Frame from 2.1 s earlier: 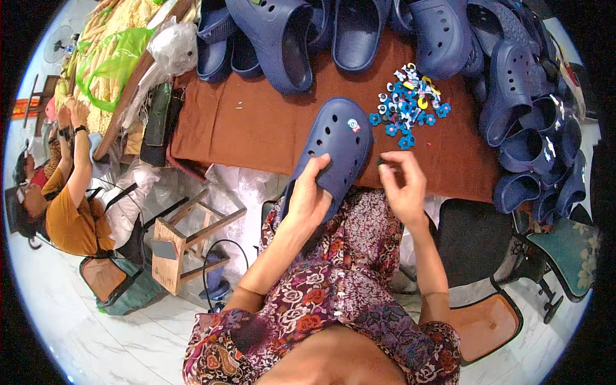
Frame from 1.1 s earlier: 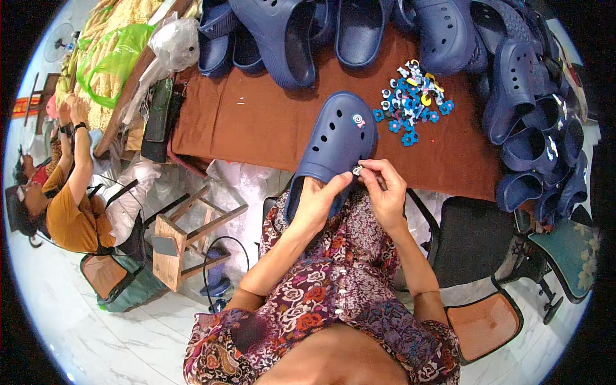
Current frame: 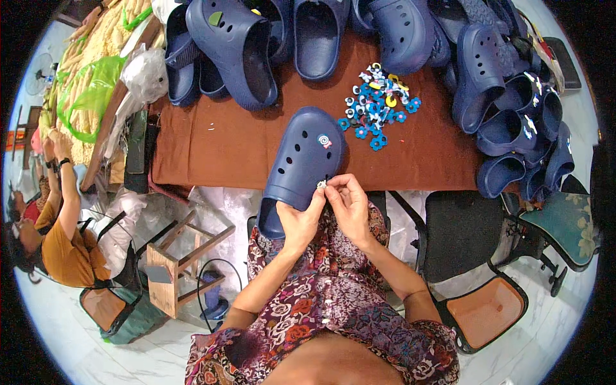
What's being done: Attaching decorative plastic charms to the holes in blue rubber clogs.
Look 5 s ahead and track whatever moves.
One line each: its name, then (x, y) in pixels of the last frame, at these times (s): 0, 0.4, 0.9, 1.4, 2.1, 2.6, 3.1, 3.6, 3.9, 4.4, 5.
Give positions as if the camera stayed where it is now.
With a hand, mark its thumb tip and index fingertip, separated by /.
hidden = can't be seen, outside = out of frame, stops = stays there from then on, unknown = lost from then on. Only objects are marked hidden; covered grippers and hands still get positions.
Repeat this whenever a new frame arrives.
navy clog with white charms: (301, 168) (302, 168) (300, 167) (300, 167) (296, 173) (294, 178) (290, 181) (284, 174) (291, 173) (298, 166) (302, 64)
white figure charm: hidden hidden hidden (391, 126) (328, 179) (325, 183) (320, 189) (307, 179) (308, 179) (309, 156) hidden
left hand: (321, 188)/(310, 176) (324, 186)/(308, 172) (324, 189)/(308, 174) (290, 173)/(297, 158) (321, 189)/(314, 170) (326, 190)/(319, 177) (321, 193)/(315, 181) (310, 184)/(303, 177) (310, 183)/(302, 174) (314, 199)/(300, 167) (277, 64)/(285, 56)
right hand: (327, 189)/(329, 184) (375, 155)/(378, 148) (377, 130)/(385, 121) (392, 133)/(395, 125) (337, 178)/(331, 172) (332, 187)/(331, 179) (329, 196)/(330, 188) (333, 196)/(335, 186) (353, 177)/(375, 150) (349, 152)/(359, 131) (369, 152)/(371, 143)

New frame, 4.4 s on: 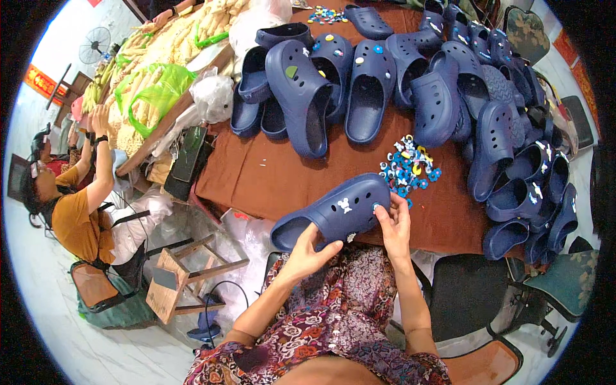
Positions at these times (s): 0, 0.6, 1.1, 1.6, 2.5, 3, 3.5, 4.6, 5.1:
navy clog with white charms: (334, 212) (356, 129) (337, 53) (332, 47) stops
navy clog with two blue flowers and a red charm: (409, 75) (409, 75) (409, 75) (409, 75) (409, 75) (409, 75) (409, 75) (381, 35) (396, 39)
navy clog with one blue flower and small charms: (370, 91) (370, 91) (370, 91) (370, 91) (368, 82) (367, 82) (367, 81) (365, 73) (366, 73)
left hand: (342, 241)/(334, 213) (338, 125)/(343, 120) (331, 25)/(334, 22) (366, 76)/(368, 62) (367, 137)/(360, 120) (367, 136)/(360, 119) (369, 136)/(362, 119) (368, 128)/(359, 112) (365, 127)/(357, 112)
right hand: (376, 208)/(387, 192) (393, 211)/(396, 203) (399, 220)/(401, 212) (393, 164)/(396, 153) (382, 110)/(380, 106) (364, 87)/(358, 86) (359, 77)/(348, 81) (388, 62)/(390, 62) (399, 54)/(403, 50)

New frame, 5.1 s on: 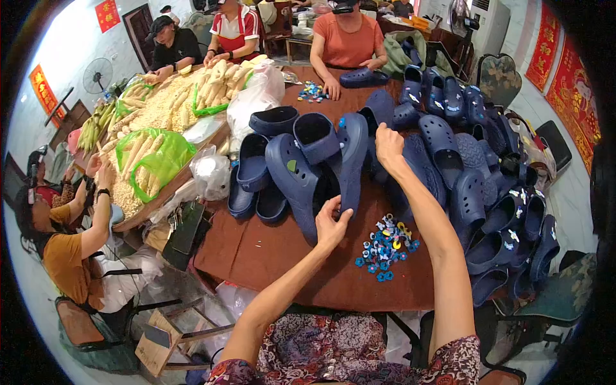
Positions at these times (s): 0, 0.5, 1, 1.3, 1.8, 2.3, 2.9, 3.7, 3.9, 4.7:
navy clog with two blue flowers and a red charm: (378, 125) (408, 159) (413, 234) (383, 268) (346, 292) (339, 292) (318, 269) (318, 265) (320, 265) (320, 277)
navy clog with one blue flower and small charms: (351, 161) (358, 161) (362, 155) (361, 157) (364, 172) stops
blue flower charm: hidden hidden hidden hidden hidden hidden (381, 275) (381, 276) (381, 275) (366, 290)
left hand: (350, 210)/(342, 196) (358, 206)/(351, 191) (364, 193)/(360, 177) (363, 198)/(359, 178) (318, 260)/(315, 244) (332, 316)/(314, 285) (298, 284)/(293, 259) (321, 278)/(319, 266) (319, 254)/(323, 249) (334, 289)/(321, 272)
right hand: (381, 135)/(385, 132) (422, 160)/(428, 159) (422, 269)/(425, 269) (393, 307)/(399, 304) (365, 328)/(371, 323) (351, 324)/(356, 320) (322, 306)/(331, 301) (380, 281)/(386, 273) (381, 281)/(385, 275) (369, 291)/(369, 284)

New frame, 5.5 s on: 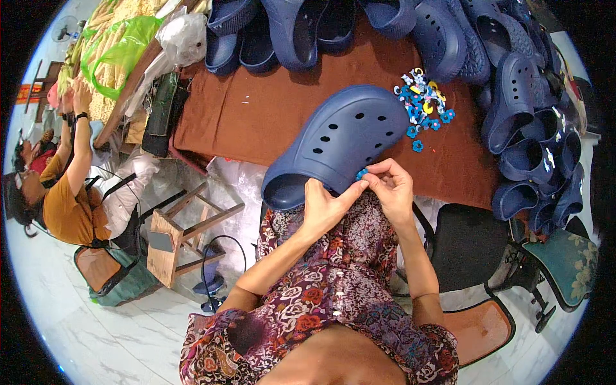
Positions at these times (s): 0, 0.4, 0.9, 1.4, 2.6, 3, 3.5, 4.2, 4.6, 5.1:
navy clog with two blue flowers and a red charm: (337, 144) (336, 144) (326, 147) (327, 143) (324, 150) (323, 155) (322, 160) (322, 156) (311, 159) (320, 150)
blue flower charm: (362, 174) (351, 172) (346, 160) (346, 156) (351, 166) (359, 175) (359, 182) (350, 179) (347, 177) (346, 168)
blue flower charm: hidden hidden (448, 116) (447, 116) (374, 124) (378, 133) (378, 141) (371, 140) (373, 145) (374, 135)
left hand: (362, 181)/(352, 169) (355, 177)/(343, 161) (331, 160)/(327, 151) (308, 179)/(313, 155) (350, 144)/(350, 129) (350, 157)/(350, 141) (351, 166)/(353, 151) (357, 159)/(359, 146) (372, 156)/(376, 142) (351, 139)/(358, 122)
right hand: (365, 176)/(368, 169) (357, 174)/(359, 170) (408, 155)/(407, 150) (455, 123)/(456, 113) (376, 128)/(377, 123) (377, 134)/(381, 130) (379, 141)/(382, 139) (370, 140)/(386, 121) (377, 134)/(388, 120) (413, 146)/(420, 136)

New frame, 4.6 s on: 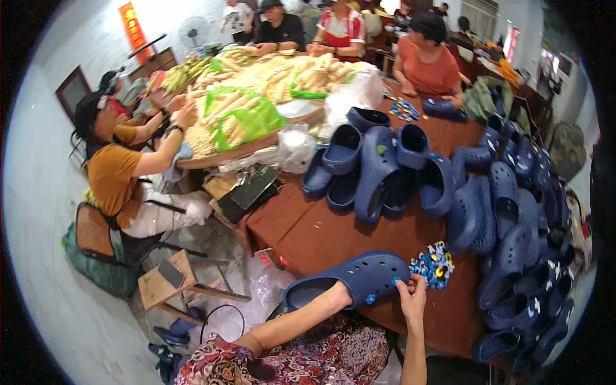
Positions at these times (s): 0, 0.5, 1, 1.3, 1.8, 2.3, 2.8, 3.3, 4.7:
blue flower charm: (371, 299) (367, 298) (359, 295) (357, 298) (356, 301) (365, 307) (376, 314) hidden (373, 313)
blue flower charm: (396, 282) (396, 280) (390, 277) (389, 279) (389, 284) (397, 291) hidden hidden (402, 299)
small red charm: hidden hidden hidden hidden hidden (423, 279) (391, 280) (396, 286) (380, 275)
left hand: (391, 291)/(397, 283) (378, 280)/(387, 270) (344, 261)/(362, 260) (334, 263)/(350, 263) (333, 266)/(349, 266) (347, 267)/(364, 268) (362, 277)/(374, 277) (368, 287)/(375, 283) (364, 272)/(377, 273)
right hand: (396, 283)/(408, 275) (419, 298)/(427, 291) (438, 301)/(439, 298) (434, 297)/(435, 293) (415, 282)/(419, 276) (424, 283)/(425, 280) (390, 286)/(389, 280) (397, 291)/(396, 288) (404, 285)/(421, 270)

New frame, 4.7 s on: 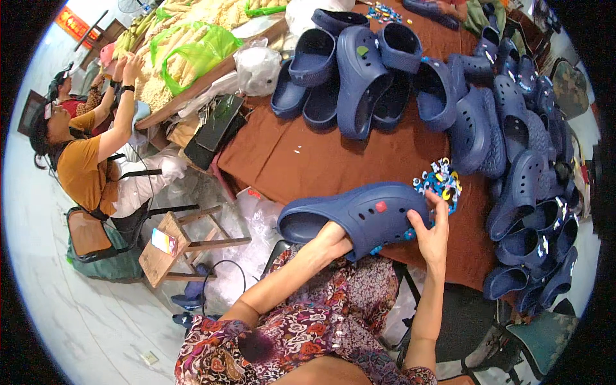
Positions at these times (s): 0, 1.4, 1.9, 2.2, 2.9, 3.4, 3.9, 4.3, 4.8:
navy clog with two blue flowers and a red charm: (356, 218) (299, 113) (332, 32) (333, 37) (335, 44) stops
plain navy clog: (470, 132) (470, 132) (470, 132) (470, 132) (470, 132) (472, 130) (485, 143) (499, 169) (490, 205)
blue flower charm: (376, 250) (296, 93) (354, 2) (362, 19) (373, 21) stops
blue flower charm: (409, 234) (320, 56) outside (368, 3) stops
small red charm: (380, 206) (273, 79) (313, 24) (328, 6) (343, 6) stops
left hand: (360, 200)/(376, 200) (285, 110)/(283, 89) (351, 6)/(342, 12) (357, 45)/(344, 28) (372, 200)/(382, 190) (368, 205)/(377, 196) (369, 204)/(378, 196) (369, 204)/(378, 196) (368, 190)/(374, 184)
right hand: (409, 213)/(427, 194) (413, 216)/(415, 207) (421, 235)/(423, 228) (418, 240)/(419, 234) (451, 194)/(462, 187) (461, 156)/(482, 160) (486, 165)/(505, 172) (511, 189)/(524, 197) (526, 252)/(524, 243)

